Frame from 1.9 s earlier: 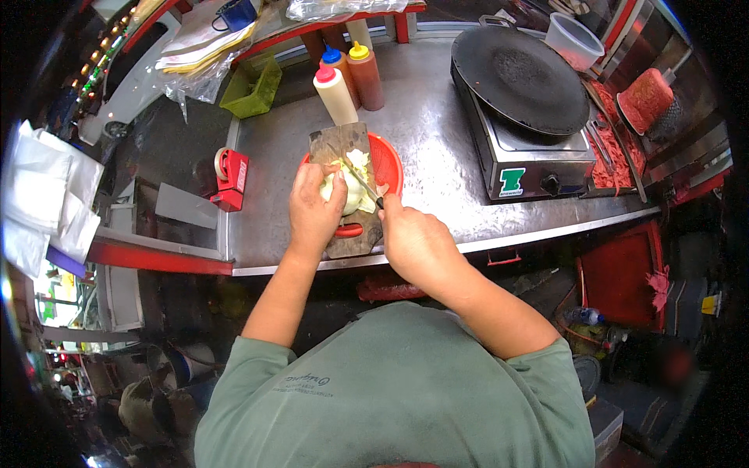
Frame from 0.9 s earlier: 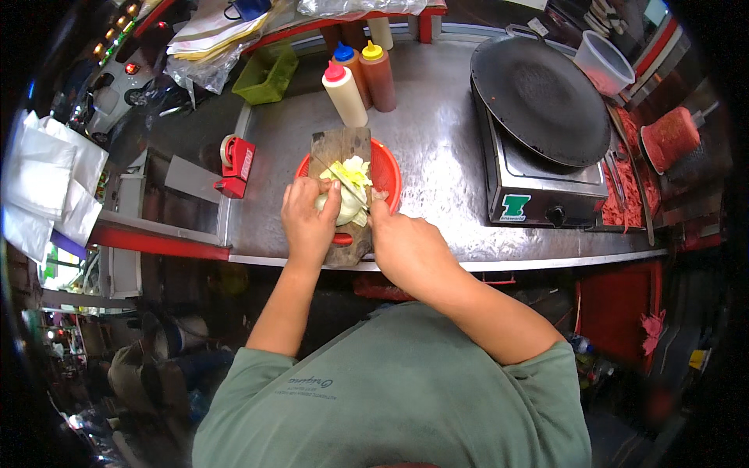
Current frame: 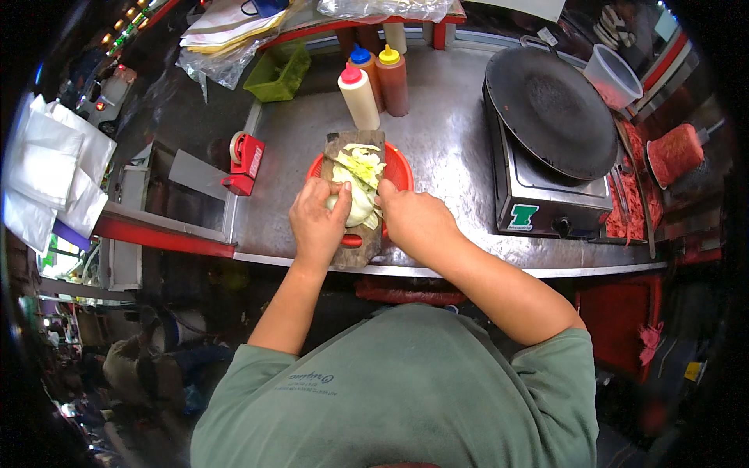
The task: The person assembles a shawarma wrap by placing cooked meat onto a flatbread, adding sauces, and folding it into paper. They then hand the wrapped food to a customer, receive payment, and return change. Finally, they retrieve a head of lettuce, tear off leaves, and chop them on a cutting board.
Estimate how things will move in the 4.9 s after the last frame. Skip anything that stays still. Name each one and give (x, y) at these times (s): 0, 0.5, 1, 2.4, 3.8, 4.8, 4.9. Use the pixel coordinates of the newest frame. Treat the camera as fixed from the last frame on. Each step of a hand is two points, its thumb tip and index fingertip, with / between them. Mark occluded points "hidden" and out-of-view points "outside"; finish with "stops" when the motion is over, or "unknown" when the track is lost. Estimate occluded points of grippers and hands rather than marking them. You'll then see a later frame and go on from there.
black-handled kitchen knife: (366, 185) (362, 181) (366, 183) (365, 188) (361, 199) (368, 200) (372, 197)
right hand: (394, 202)/(402, 198) (386, 205)/(398, 203) (388, 210)/(401, 208) (379, 203)/(395, 205) (377, 219)/(390, 223) (392, 225)/(405, 223) (394, 223)/(406, 222)

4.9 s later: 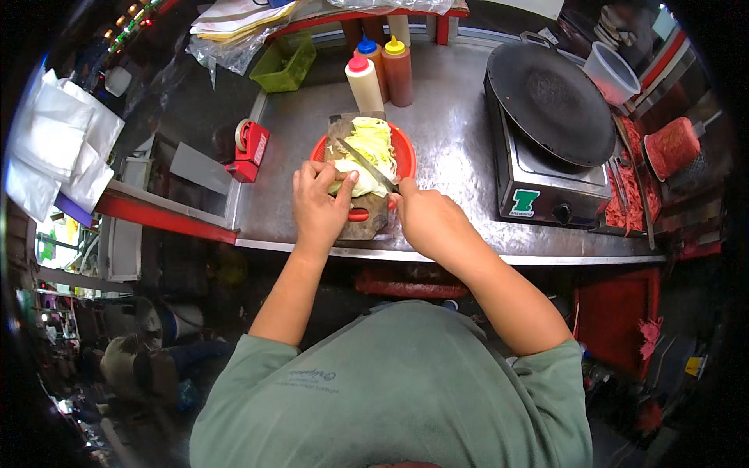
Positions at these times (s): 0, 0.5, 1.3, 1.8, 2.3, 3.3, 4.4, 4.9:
black-handled kitchen knife: (378, 174) (376, 174) (370, 167) (369, 173) (369, 174) (368, 182) (364, 160) (368, 176)
left hand: (355, 176)/(341, 170) (356, 168)/(344, 167) (348, 166)/(338, 171) (346, 168)/(336, 173) stops
right hand: (399, 200)/(411, 200) (395, 199)/(408, 201) (390, 192)/(404, 191) (390, 199)/(405, 201) (387, 197)/(402, 200) (386, 198)/(400, 201) (384, 185)/(399, 187) (387, 195)/(405, 196)

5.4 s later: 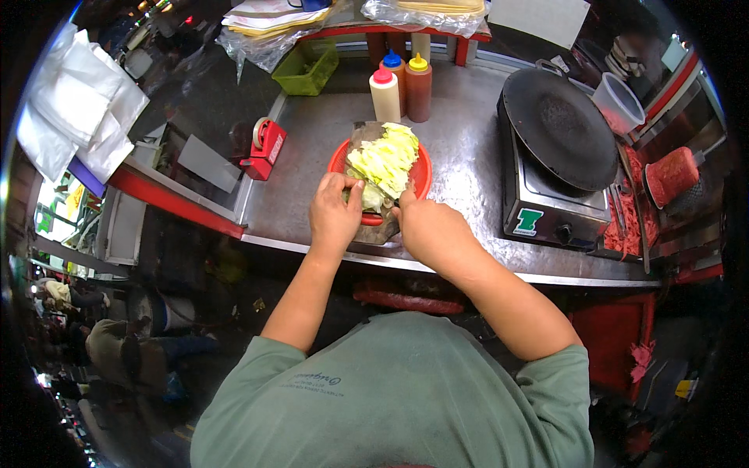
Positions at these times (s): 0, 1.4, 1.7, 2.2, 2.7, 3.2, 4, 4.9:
black-handled kitchen knife: (383, 193) (373, 180) (379, 196) (388, 178) (388, 188) (379, 198) (378, 179) (378, 185)
left hand: (361, 183)/(353, 184) (363, 184)/(356, 185) (362, 184)/(356, 184) (353, 178)/(351, 162) (360, 198)/(350, 186) (359, 193)/(352, 188) (326, 201)/(322, 203) (360, 223)/(368, 221)

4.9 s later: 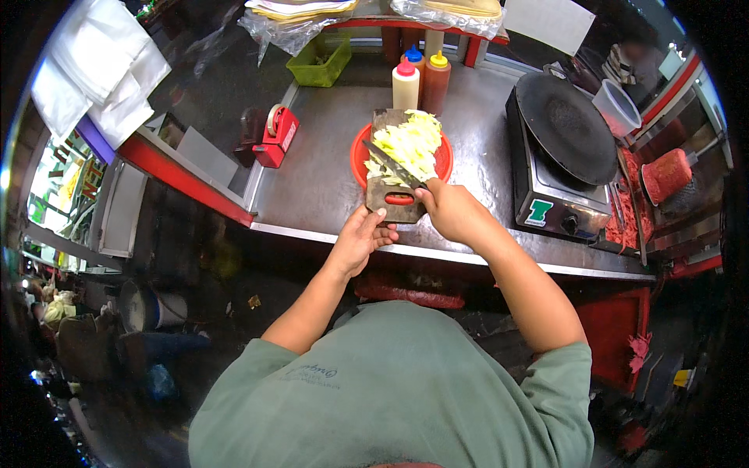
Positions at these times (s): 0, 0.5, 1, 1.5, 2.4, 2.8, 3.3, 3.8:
black-handled kitchen knife: (403, 172) (402, 172) (396, 179) (389, 187) (399, 155) (416, 163) (420, 159) (410, 172)
wooden cutting board: (397, 166) (391, 172) (383, 175) (379, 178) (327, 146) (350, 126) (296, 115) (364, 164)
pale green lettuce: (405, 146) (403, 146) (398, 149) (393, 156) (398, 176) stops
left hand: (381, 210)/(387, 209) (368, 213)/(378, 206) (358, 207)/(366, 196) (355, 210)/(358, 201) (302, 125)/(294, 125) (350, 103)/(338, 92) (223, 124)/(232, 121) (331, 208)/(321, 196)
right hand: (417, 191)/(431, 199) (420, 190)/(433, 193) (415, 197)/(428, 195) (410, 206)/(423, 202) (412, 179)/(419, 196) (429, 195)/(433, 205) (441, 190)/(448, 184) (456, 183)/(456, 181)

